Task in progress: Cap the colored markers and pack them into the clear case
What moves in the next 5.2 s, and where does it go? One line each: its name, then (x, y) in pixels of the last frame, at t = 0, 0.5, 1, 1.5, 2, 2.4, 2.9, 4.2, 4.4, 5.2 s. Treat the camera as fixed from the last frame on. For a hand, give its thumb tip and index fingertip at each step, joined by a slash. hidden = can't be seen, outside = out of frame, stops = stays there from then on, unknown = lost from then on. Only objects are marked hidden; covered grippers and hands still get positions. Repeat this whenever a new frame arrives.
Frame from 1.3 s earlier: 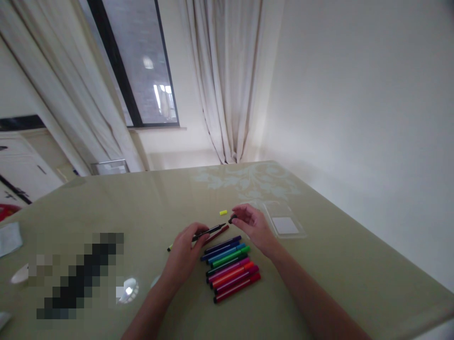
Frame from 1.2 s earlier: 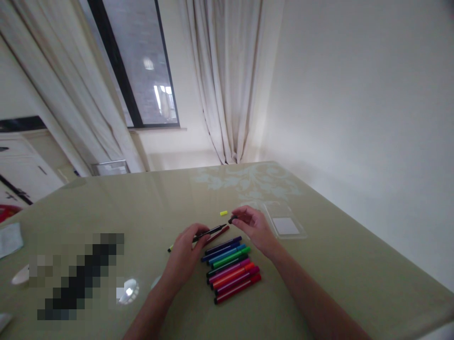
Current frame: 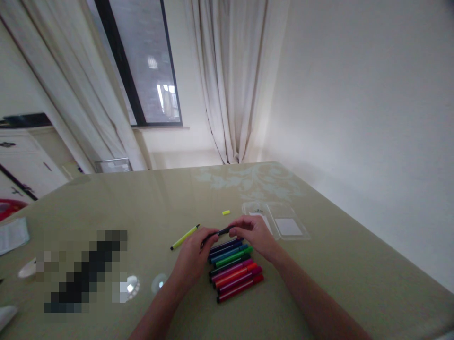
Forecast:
clear plastic case: (275, 221) (275, 221) (275, 221) (275, 221) (275, 221) (275, 221) (275, 221) (273, 222) (272, 223) (255, 229)
black marker: (217, 235) (216, 235) (222, 241) (181, 226) stops
yellow marker: (184, 237) (184, 237) (184, 237) (195, 227) (214, 231) (217, 235) (223, 236) (217, 235) (215, 231) (178, 223)
yellow marker cap: (226, 212) (226, 212) (225, 213) (232, 221) (232, 224) (226, 232) (232, 231) (234, 226) (229, 222) hidden
red marker: (240, 289) (240, 289) (240, 289) (240, 289) (240, 289) (240, 289) (240, 289) (253, 264) (245, 255) (211, 233)
orange marker: (235, 276) (235, 276) (235, 276) (235, 276) (235, 276) (235, 276) (235, 276) (251, 259) (245, 251) (207, 230)
bright green marker: (233, 257) (233, 257) (233, 257) (233, 257) (233, 257) (233, 257) (233, 257) (251, 247) (245, 241) (207, 222)
brown marker: (219, 235) (219, 235) (219, 235) (219, 235) hidden hidden hidden (219, 231) (216, 228) (178, 219)
left hand: (217, 235)/(221, 235) (218, 235)/(221, 236) (223, 239)/(223, 239) (196, 229)/(197, 230) (211, 233)/(211, 233) (216, 235)/(215, 240) (219, 238)/(224, 234) (259, 264)/(239, 227) (252, 257)/(235, 223) (213, 229)/(199, 211)
right hand: (230, 232)/(228, 228) (229, 232)/(228, 229) (230, 212)/(226, 212) (232, 220)/(231, 219) (229, 224)/(227, 224) (227, 230)/(224, 229) (234, 228)/(231, 228) (264, 211)/(263, 209) (264, 211)/(262, 212) (246, 218)/(245, 220)

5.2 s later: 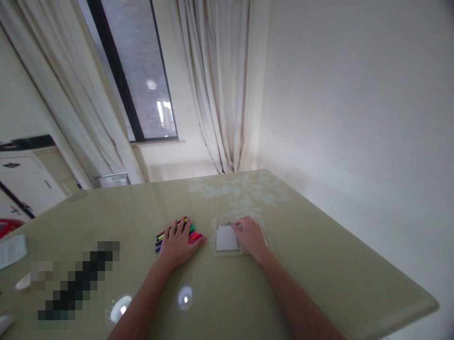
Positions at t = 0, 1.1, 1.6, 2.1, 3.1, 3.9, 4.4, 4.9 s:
clear plastic case: (242, 235) (241, 244) (240, 241) (240, 241) (246, 248) (243, 244) stops
red marker: (201, 241) (199, 239) (196, 225) (209, 215) (210, 234) (206, 231) stops
magenta marker: (222, 285) (222, 285) (222, 285) (222, 285) (222, 285) (194, 241) (204, 237) (205, 232)
bright green marker: (192, 229) (177, 223) stops
left hand: (203, 237)/(190, 220) (198, 248)/(194, 252) (200, 237)/(201, 254) (206, 249)/(210, 249) (220, 275)/(226, 261) (191, 247)/(190, 247) (209, 250)/(210, 244) (209, 248)/(210, 240)
right hand: (235, 225)/(235, 227) (235, 228)/(235, 233) (226, 226)/(225, 232) (226, 218)/(225, 222) (222, 242)/(219, 245) (221, 235)/(219, 237) (211, 235)/(210, 239) (212, 234)/(213, 232)

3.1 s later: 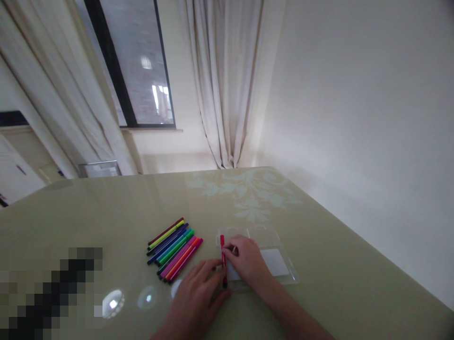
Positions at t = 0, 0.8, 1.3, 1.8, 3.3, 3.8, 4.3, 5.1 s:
magenta marker: (187, 260) (195, 252) (211, 256) (214, 253) (227, 260) (227, 266) stops
orange marker: (182, 259) (182, 259) (182, 259) (182, 259) (182, 259) (196, 253) (217, 251) (225, 249)
left hand: (224, 290)/(230, 273) (189, 255)/(188, 254) (212, 262)/(212, 254) (212, 261)/(213, 250) (225, 285)/(234, 278) (189, 253)/(187, 257) (213, 261)/(215, 251) (219, 271)/(219, 255)
right hand: (225, 250)/(223, 253) (225, 242)/(222, 244) (215, 246)/(214, 249) (218, 245)/(216, 240) (227, 249)/(226, 251) (227, 240)/(225, 244) (217, 242)/(215, 248) (228, 232)/(224, 229)

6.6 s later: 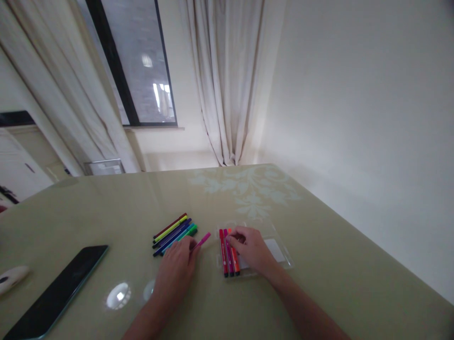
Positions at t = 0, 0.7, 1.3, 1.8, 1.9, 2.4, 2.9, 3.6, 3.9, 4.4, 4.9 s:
pink marker: (201, 243) (222, 240) (234, 249) (234, 252) (235, 253) (233, 257) stops
bright green marker: (186, 235) (186, 235) (186, 235) (186, 235) (186, 235) (185, 238) (212, 239) (214, 248) (218, 242) (231, 237) (236, 251)
left hand: (199, 245)/(198, 249) (219, 255)/(223, 246) (226, 278)/(239, 260) (226, 278)/(240, 263) (219, 265)/(227, 252) (179, 242)/(178, 245) (206, 242)/(208, 251) (217, 253)/(211, 252) (220, 255)/(217, 253) (228, 273)/(229, 251) (222, 281)/(242, 264)
right hand: (228, 238)/(227, 244) (222, 236)/(221, 238) (234, 241)/(231, 233) (235, 243)/(234, 245) (235, 242)/(234, 244) (233, 235)/(232, 239) (223, 237)/(219, 240) (219, 242)/(215, 235) (220, 239)/(217, 237) (234, 227)/(230, 227) (238, 241)/(236, 239)

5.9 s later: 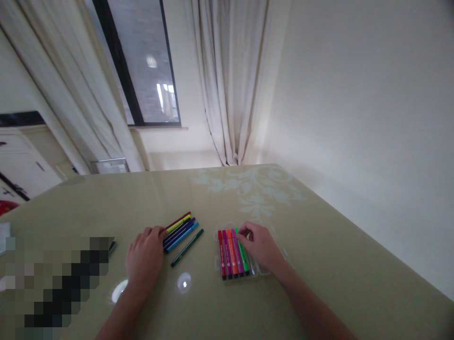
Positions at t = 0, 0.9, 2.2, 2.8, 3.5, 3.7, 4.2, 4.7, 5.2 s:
clear plastic case: (252, 251) (252, 251) (247, 251) (235, 251) stops
yellow marker: (175, 227) (224, 234) (243, 249) (230, 251) stops
yellow marker cap: (188, 216) (236, 221) (238, 231) (225, 231) stops
dark green marker: (187, 247) (187, 247) (187, 247) (199, 232) (222, 249) (223, 250) (239, 245) stops
left hand: (163, 232)/(164, 234) (216, 248)/(215, 244) (234, 291)/(248, 267) (206, 247)/(209, 246) (222, 254)/(222, 253) (222, 255)/(222, 252) (231, 283)/(248, 269) (234, 278)/(245, 262) (180, 238)/(179, 242)
right hand: (239, 235)/(239, 237) (227, 231)/(225, 242) (243, 241)/(243, 236) (236, 239)/(235, 241) (223, 241)/(223, 241) (222, 244)/(222, 240) (239, 236)/(238, 235) (236, 241)/(237, 242) (236, 234)/(236, 237)

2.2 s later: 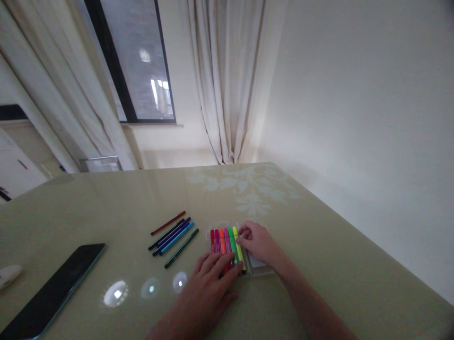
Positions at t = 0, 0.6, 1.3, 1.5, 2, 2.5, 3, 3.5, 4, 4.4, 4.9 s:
clear plastic case: (243, 250) (231, 250) stops
yellow marker: (239, 249) (227, 253) stops
yellow marker cap: (235, 230) (221, 231) stops
dark green marker: (182, 248) (193, 232) (219, 249) (220, 250) (236, 244) (233, 245) stops
light blue marker: (177, 238) (177, 238) (177, 238) (177, 238) (177, 238) (177, 238) (183, 232) (219, 240) (238, 244) stops
left hand: (230, 291)/(244, 266) (202, 247)/(205, 246) (218, 254)/(218, 253) (218, 255)/(218, 252) (227, 283)/(244, 268) (230, 278)/(241, 261) (175, 238)/(173, 242) (215, 248)/(218, 252) (226, 278)/(243, 260) (227, 284)/(244, 264) (227, 284)/(245, 265)
right hand: (239, 240)/(239, 235) (232, 238)/(231, 240) (219, 241)/(219, 240) (218, 244)/(218, 239) (235, 235)/(235, 234) (232, 240)/(233, 241) (232, 233)/(232, 236) (218, 240)/(217, 243) (237, 235)/(235, 234) (235, 236)/(233, 235) (235, 239)/(237, 238)

